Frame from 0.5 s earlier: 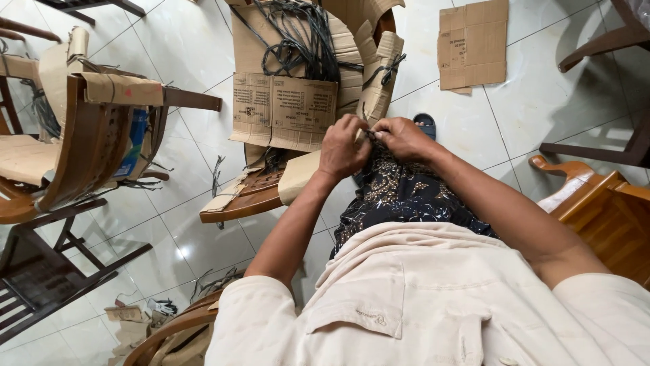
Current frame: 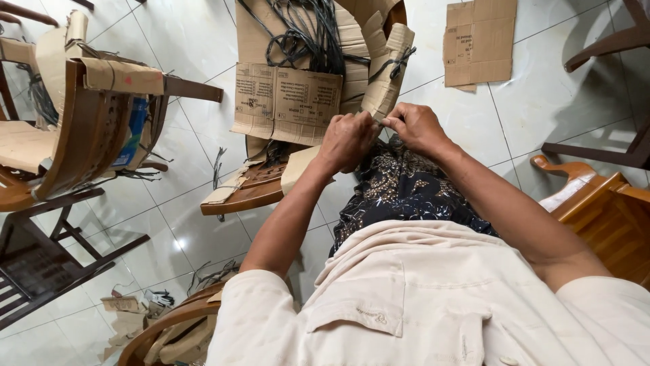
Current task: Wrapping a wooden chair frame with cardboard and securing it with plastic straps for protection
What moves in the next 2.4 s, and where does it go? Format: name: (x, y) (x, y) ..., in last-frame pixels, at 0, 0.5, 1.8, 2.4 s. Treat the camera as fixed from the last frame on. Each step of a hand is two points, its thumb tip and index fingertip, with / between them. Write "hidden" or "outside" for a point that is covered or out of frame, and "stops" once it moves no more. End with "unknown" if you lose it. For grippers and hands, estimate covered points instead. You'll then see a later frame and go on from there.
left hand: (377, 129)/(369, 129) (348, 117)/(342, 130) (388, 121)/(391, 115) (386, 116)/(384, 122)
right hand: (385, 122)/(387, 123) (395, 122)/(398, 129) (384, 111)/(393, 111) (393, 127)/(391, 125)

